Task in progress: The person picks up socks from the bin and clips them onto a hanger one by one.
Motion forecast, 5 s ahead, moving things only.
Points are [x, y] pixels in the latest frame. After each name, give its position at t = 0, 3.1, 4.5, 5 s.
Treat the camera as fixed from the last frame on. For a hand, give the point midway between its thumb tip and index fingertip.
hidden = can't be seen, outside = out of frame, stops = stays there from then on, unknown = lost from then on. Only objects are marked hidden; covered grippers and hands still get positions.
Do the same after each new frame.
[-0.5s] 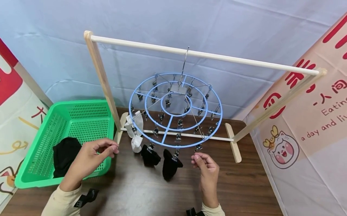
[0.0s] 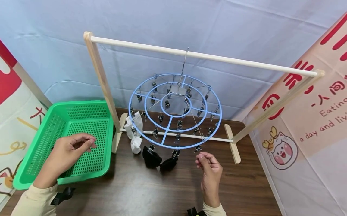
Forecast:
black sock: hidden [72, 155] [72, 148] [78, 146]
left hand: [100, 142] [68, 168] [75, 142] [78, 140]

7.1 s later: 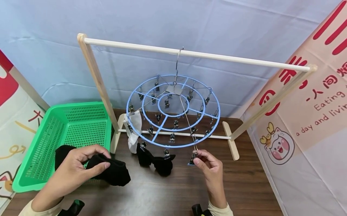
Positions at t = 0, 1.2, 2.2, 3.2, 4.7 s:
black sock: [111, 170] [135, 179] [154, 175] [162, 175] [168, 173]
left hand: [114, 162] [140, 172] [162, 169] [169, 167] [175, 165]
right hand: [198, 156] [176, 161] [177, 160] [181, 156] [180, 155]

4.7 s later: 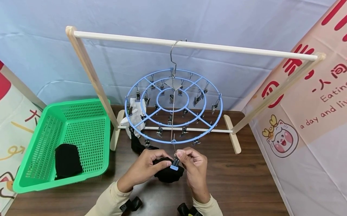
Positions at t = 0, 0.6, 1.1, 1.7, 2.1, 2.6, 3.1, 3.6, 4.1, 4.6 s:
black sock: [169, 172] [167, 172] [167, 172] [167, 171] [165, 169] [167, 166] stops
left hand: [176, 162] [175, 162] [176, 162] [175, 163] [172, 161] [167, 164] [164, 163] [160, 158] [158, 157] [151, 154]

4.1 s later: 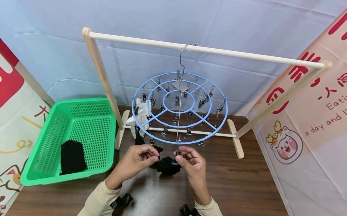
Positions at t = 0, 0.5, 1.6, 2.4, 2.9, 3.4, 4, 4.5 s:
black sock: [169, 166] [169, 166] [171, 163] [175, 162] stops
left hand: [163, 157] [156, 154] [132, 146] [119, 142] [109, 135] [93, 130] [79, 123] [78, 125]
right hand: [182, 153] [182, 153] [182, 152] [188, 152] [200, 151] [213, 146] [208, 144] [205, 145]

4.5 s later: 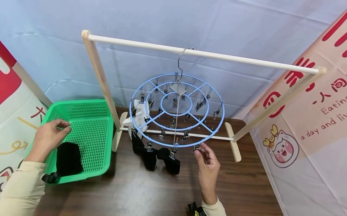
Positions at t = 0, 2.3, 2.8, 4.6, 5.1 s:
black sock: [69, 159] [92, 148] [96, 148] [91, 153] [98, 139]
left hand: [75, 126] [84, 153] [95, 146] [91, 146] [97, 136]

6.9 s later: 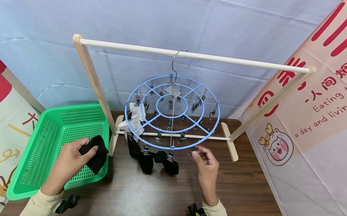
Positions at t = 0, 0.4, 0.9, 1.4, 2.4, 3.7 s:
black sock: [95, 154] [105, 158] [116, 167] [129, 178] [159, 185] [179, 180]
left hand: [101, 149] [111, 151] [121, 159] [137, 168] [165, 170] [182, 167]

